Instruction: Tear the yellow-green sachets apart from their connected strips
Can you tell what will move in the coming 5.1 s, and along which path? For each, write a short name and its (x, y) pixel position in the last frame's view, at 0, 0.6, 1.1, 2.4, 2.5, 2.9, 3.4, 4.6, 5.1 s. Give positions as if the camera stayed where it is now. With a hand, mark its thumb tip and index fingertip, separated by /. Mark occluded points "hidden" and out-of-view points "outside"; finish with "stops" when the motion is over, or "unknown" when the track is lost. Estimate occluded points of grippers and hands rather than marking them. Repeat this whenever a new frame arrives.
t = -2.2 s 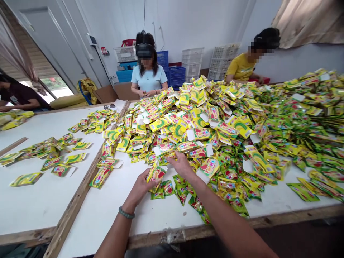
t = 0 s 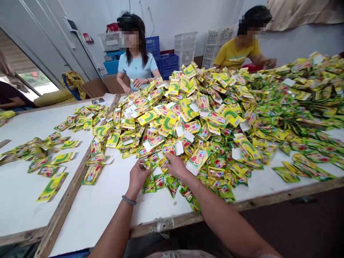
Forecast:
yellow carton: hidden hidden hidden (144, 164) (140, 161) (146, 168) (154, 179) (148, 181) (150, 179)
yellow sachets: (160, 163) (154, 163) (154, 163) (168, 157) (168, 156) (168, 154) (162, 164) (157, 162) (156, 162)
left hand: (153, 168)/(146, 163) (151, 164)/(150, 165) (154, 165)/(151, 165) (145, 171)/(144, 164) (139, 170)/(140, 160) (145, 165)/(144, 160) (155, 170)/(157, 166) (155, 171)/(155, 167) (157, 171)/(156, 163)
right hand: (163, 164)/(163, 162) (157, 161)/(157, 158) (156, 163)/(155, 161) (166, 153)/(166, 152) (165, 154)/(165, 153) (164, 152)/(163, 149) (161, 159)/(161, 155) (158, 168)/(156, 157) (159, 159)/(160, 160)

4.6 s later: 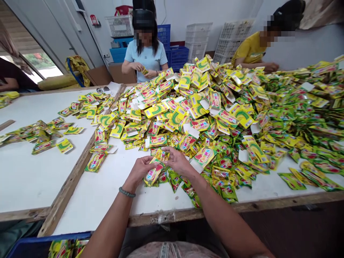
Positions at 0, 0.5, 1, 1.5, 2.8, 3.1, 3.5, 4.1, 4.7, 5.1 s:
yellow carton: (154, 173) (156, 171) (154, 171) (152, 175) outside outside outside outside hidden hidden
green sachets: hidden hidden hidden hidden (148, 167) (148, 167) (148, 167) (153, 160) (150, 157) (154, 157)
right hand: (163, 161)/(161, 151) (164, 152)/(165, 154) (162, 156)/(162, 157) (155, 163)/(160, 169) (165, 165)/(166, 152) (155, 163)/(148, 157) (158, 160)/(151, 153) (154, 160)/(154, 157) (148, 162)/(150, 159) (152, 158)/(153, 158)

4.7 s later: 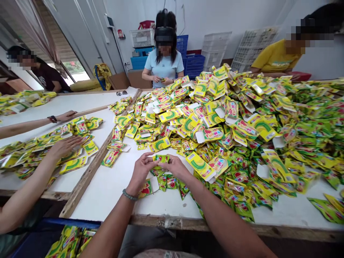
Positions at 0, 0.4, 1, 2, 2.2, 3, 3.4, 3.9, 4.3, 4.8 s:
yellow carton: (147, 188) (141, 186) (152, 179) (151, 176) (154, 176) hidden hidden hidden hidden hidden
yellow carton: (118, 147) (118, 147) (118, 147) (118, 147) (118, 147) (134, 151) (141, 158) (138, 175) (145, 188) (143, 191)
yellow sachets: hidden hidden hidden hidden hidden hidden hidden (164, 158) (161, 167) (152, 171)
left hand: (157, 161)/(153, 153) (140, 192)/(141, 181) (155, 174)/(156, 170) (156, 170)/(157, 165) (157, 169)/(157, 168) (134, 154)/(129, 149) (147, 160)/(140, 152) (143, 176)/(137, 167) (149, 180)/(150, 176) (146, 179)/(151, 173)
right hand: (159, 163)/(160, 162) (163, 161)/(164, 161) (163, 166)/(163, 166) (159, 166)/(154, 163) (158, 166)/(156, 159) (159, 173)/(156, 172) (181, 157)/(180, 156) (169, 156)/(166, 155) (162, 165)/(163, 159) (151, 174)/(152, 169)

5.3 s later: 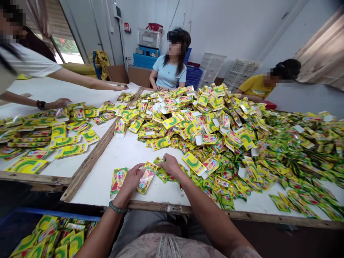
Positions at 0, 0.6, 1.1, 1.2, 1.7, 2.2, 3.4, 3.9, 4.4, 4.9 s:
yellow carton: (119, 181) (119, 181) (119, 181) (119, 181) (119, 181) (119, 181) (151, 175) (158, 183) (155, 183) (154, 180)
yellow sachets: hidden hidden hidden hidden hidden hidden (170, 163) (171, 165) (168, 172) (163, 169)
left hand: (147, 168)/(147, 164) (153, 170)/(155, 166) (155, 172)/(157, 167) (156, 171)/(157, 167) (159, 178)/(159, 173) (115, 163)/(102, 154) (152, 186)/(147, 170) (159, 184)/(155, 174) (157, 179)/(156, 174) (155, 178)/(154, 172)
right hand: (159, 163)/(164, 161) (160, 168)/(163, 166) (161, 170)/(161, 171) (158, 174)/(158, 174) (156, 173)/(155, 178) (176, 171)/(174, 168) (172, 158)/(172, 158) (174, 164)/(172, 160) (169, 170)/(167, 170) (171, 163)/(175, 165)

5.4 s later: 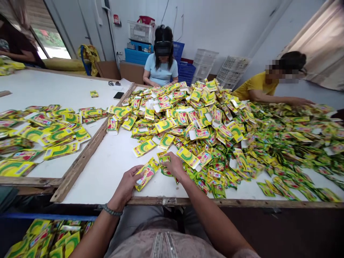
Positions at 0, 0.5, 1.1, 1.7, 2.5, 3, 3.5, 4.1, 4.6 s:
yellow carton: (145, 147) (145, 147) (145, 147) (145, 147) (145, 147) (145, 147) (146, 144) (152, 164) (155, 168)
green sachet: (166, 162) (159, 165) hidden hidden hidden hidden hidden hidden hidden
yellow-green sachets: hidden hidden hidden (165, 154) (165, 164) (166, 161) (173, 162) (169, 163) (166, 161)
left hand: (148, 171)/(147, 165) (149, 173)/(150, 167) (147, 171)/(148, 166) (135, 146)/(133, 145) (166, 165)/(163, 162) (166, 160)/(161, 163) (152, 149)/(147, 135) (151, 158)/(145, 156) (158, 163)/(157, 159)
right hand: (163, 160)/(167, 155) (157, 168)/(157, 165) (153, 167)/(150, 161) (164, 154)/(170, 148) (169, 160)/(168, 161) (167, 160)/(170, 156) (173, 159)/(176, 157) (169, 160)/(171, 158) (166, 158)/(167, 159)

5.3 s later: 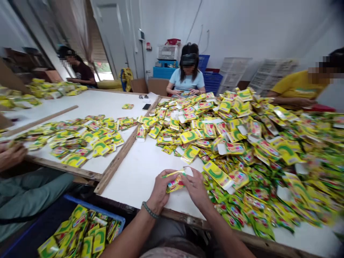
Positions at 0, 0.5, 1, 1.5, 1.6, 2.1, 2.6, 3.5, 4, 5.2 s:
yellow carton: (175, 182) (117, 132) hidden hidden hidden hidden hidden hidden hidden hidden
yellow carton: (217, 174) (214, 174) (181, 184) (177, 184) (176, 184) (172, 186) (173, 187) (176, 183) stops
yellow sachets: hidden hidden hidden (212, 166) (196, 170) (195, 184) (191, 185) (186, 174) (186, 173) hidden
green sachet: hidden hidden hidden hidden hidden hidden hidden (204, 176) (200, 171) (189, 174)
right hand: (181, 176)/(179, 176) (222, 181)/(228, 171) (195, 182)/(189, 177) (218, 165)/(214, 164) (208, 169)/(203, 166) (192, 182)/(191, 168) (194, 186)/(194, 175) (201, 174)/(201, 170) (201, 172)/(199, 170) (192, 172)/(192, 171)

